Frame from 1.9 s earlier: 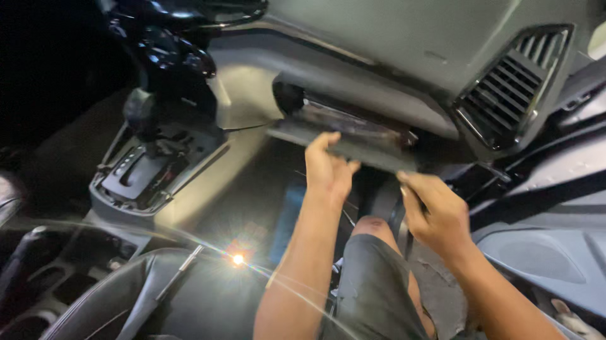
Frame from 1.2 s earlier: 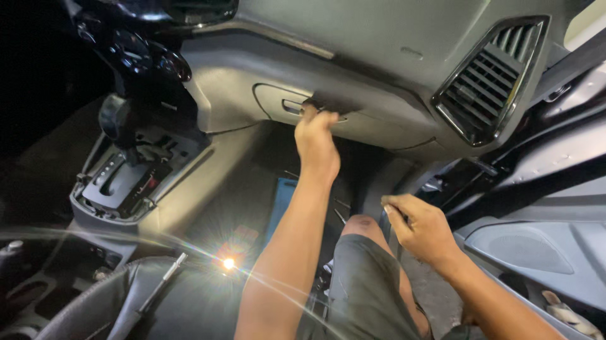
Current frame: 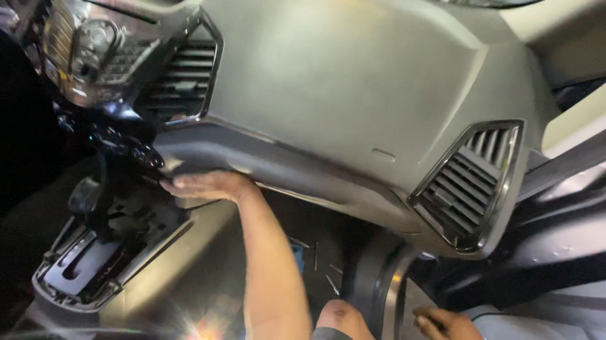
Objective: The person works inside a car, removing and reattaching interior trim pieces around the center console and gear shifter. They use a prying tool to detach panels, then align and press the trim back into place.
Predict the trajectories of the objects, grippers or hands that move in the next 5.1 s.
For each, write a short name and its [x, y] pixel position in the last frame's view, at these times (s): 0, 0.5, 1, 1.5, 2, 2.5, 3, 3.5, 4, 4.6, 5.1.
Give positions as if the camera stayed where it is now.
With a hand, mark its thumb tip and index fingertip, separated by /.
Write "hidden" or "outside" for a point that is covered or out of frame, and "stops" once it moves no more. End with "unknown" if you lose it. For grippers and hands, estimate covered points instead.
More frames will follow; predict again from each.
gray glove box door: [327, 205] [327, 205] [327, 205] [327, 205] [327, 205] [306, 243] [308, 232] [313, 185] stops
left hand: [180, 187]/[167, 184] [212, 203]/[201, 195] [195, 204]/[198, 195] [196, 205]/[198, 196] [197, 201]/[197, 194] [198, 201]/[199, 195] [197, 199]/[198, 193] [199, 192]/[197, 187] [263, 201]/[248, 171] [209, 190]/[174, 168] [260, 260]/[250, 231]
right hand: [419, 317]/[416, 308] [327, 287]/[324, 283] [229, 332]/[242, 322] [238, 225]/[248, 225] [267, 202]/[272, 200] [273, 252]/[279, 252] [276, 231]/[272, 232] [295, 285]/[296, 286] [320, 291]/[318, 293] [359, 257]/[371, 275] [321, 270]/[331, 286]

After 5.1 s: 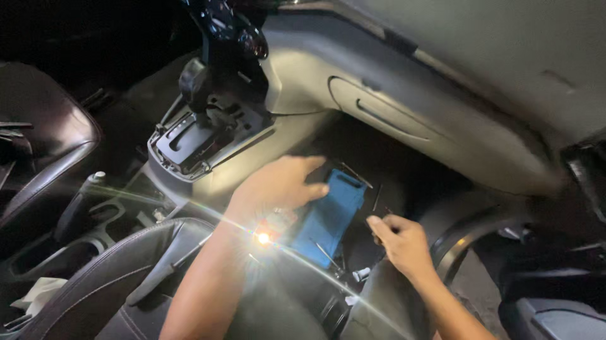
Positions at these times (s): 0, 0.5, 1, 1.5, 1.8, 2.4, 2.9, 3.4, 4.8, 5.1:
large black gear shifter surround panel: hidden hidden outside outside outside outside outside outside outside [165, 94]
small dark slotted trim cover: hidden hidden outside outside outside outside outside outside [181, 281] [181, 281]
left hand: [323, 189]/[319, 155] [262, 243]/[258, 236] [240, 236]/[236, 238] [265, 227]/[263, 205] [263, 227]/[265, 207] [242, 230]/[248, 223] outside outside outside [30, 155]/[58, 117]
right hand: [373, 220]/[377, 238] [258, 329]/[274, 259] [247, 310]/[251, 262] [200, 206]/[203, 186] [202, 174]/[209, 166] [187, 262]/[193, 246] [212, 322]/[210, 303] [196, 337]/[195, 317] outside/[159, 332] outside/[162, 337]

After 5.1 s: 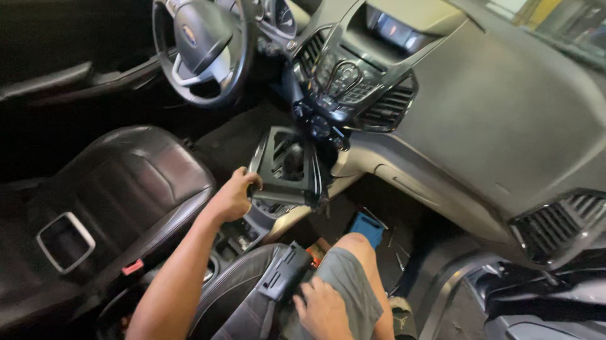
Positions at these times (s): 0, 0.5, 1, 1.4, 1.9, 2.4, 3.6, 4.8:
large black gear shifter surround panel: [287, 168] [294, 188] [295, 197] [298, 196] [286, 195] [279, 182] [283, 191] [278, 184]
left hand: [246, 203]/[261, 186] [292, 227]/[284, 209] [286, 208]/[280, 206] [281, 174]/[271, 164] [265, 169]/[257, 171] [254, 159]/[243, 158] [250, 206]/[237, 202] [256, 168]/[248, 164]
right hand: [294, 300]/[302, 291] [298, 302]/[305, 292] [320, 252]/[322, 247] [313, 218]/[321, 225] [322, 201]/[316, 199] [309, 197]/[301, 192] [344, 172]/[324, 169] [305, 181]/[306, 191]

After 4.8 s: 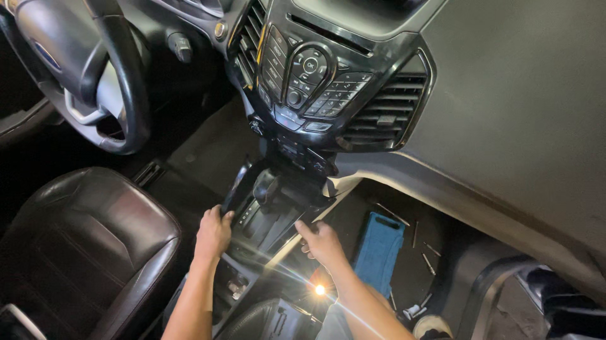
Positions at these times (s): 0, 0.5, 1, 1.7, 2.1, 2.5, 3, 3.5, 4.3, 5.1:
left hand: [230, 212]/[221, 206] [233, 210]/[223, 206] [238, 200]/[228, 209] [232, 207]/[222, 205] [235, 200]/[224, 205] [248, 187]/[230, 195] [251, 181]/[233, 192] [249, 184]/[234, 194] [294, 320]/[279, 287] [295, 291]/[288, 273]
right hand: [298, 224]/[303, 231] [305, 219]/[303, 235] [295, 220]/[301, 236] [293, 224]/[303, 229] [293, 224]/[295, 239] [293, 219]/[300, 233] [296, 206]/[318, 218] [295, 211]/[322, 216] [418, 291]/[424, 278] [434, 246]/[435, 242]

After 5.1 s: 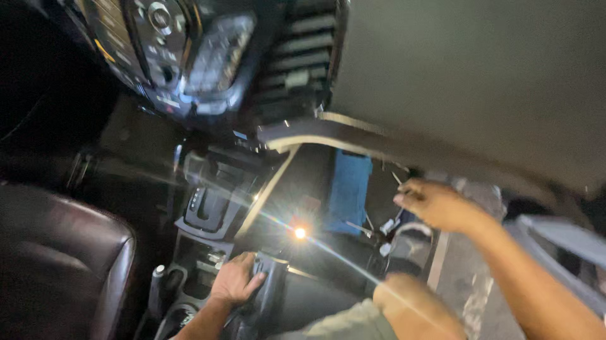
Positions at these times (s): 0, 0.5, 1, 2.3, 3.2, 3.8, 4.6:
large black gear shifter surround panel: [214, 200] [214, 200] [214, 200] [214, 200] [214, 200] [214, 200] [227, 188]
small dark slotted trim cover: [265, 288] [242, 295] outside outside outside outside hidden
left hand: [265, 272]/[256, 254] [245, 278]/[236, 263] outside outside/[303, 334] outside [86, 284]/[92, 274] [182, 155]/[159, 124]
right hand: [400, 198]/[403, 189] outside outside [438, 306]/[442, 307] [463, 257]/[470, 255] [288, 277]/[299, 264] [251, 176]/[276, 167]

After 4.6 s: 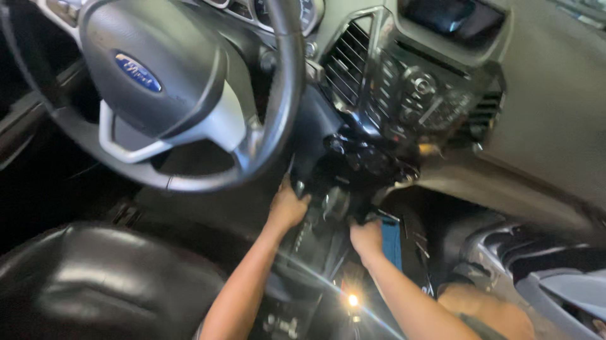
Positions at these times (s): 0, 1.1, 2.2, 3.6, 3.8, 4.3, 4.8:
large black gear shifter surround panel: [322, 231] [328, 243] [321, 244] [319, 244] [316, 243] [316, 246] [314, 248]
left hand: [309, 197]/[283, 173] [311, 205]/[291, 204] [306, 234]/[283, 236] [305, 225]/[284, 229] stops
right hand: [351, 218]/[365, 212] [357, 227]/[381, 218] [358, 227]/[389, 218] [361, 225]/[381, 229] [359, 222]/[382, 228] [357, 230]/[385, 231] [359, 224]/[385, 225]

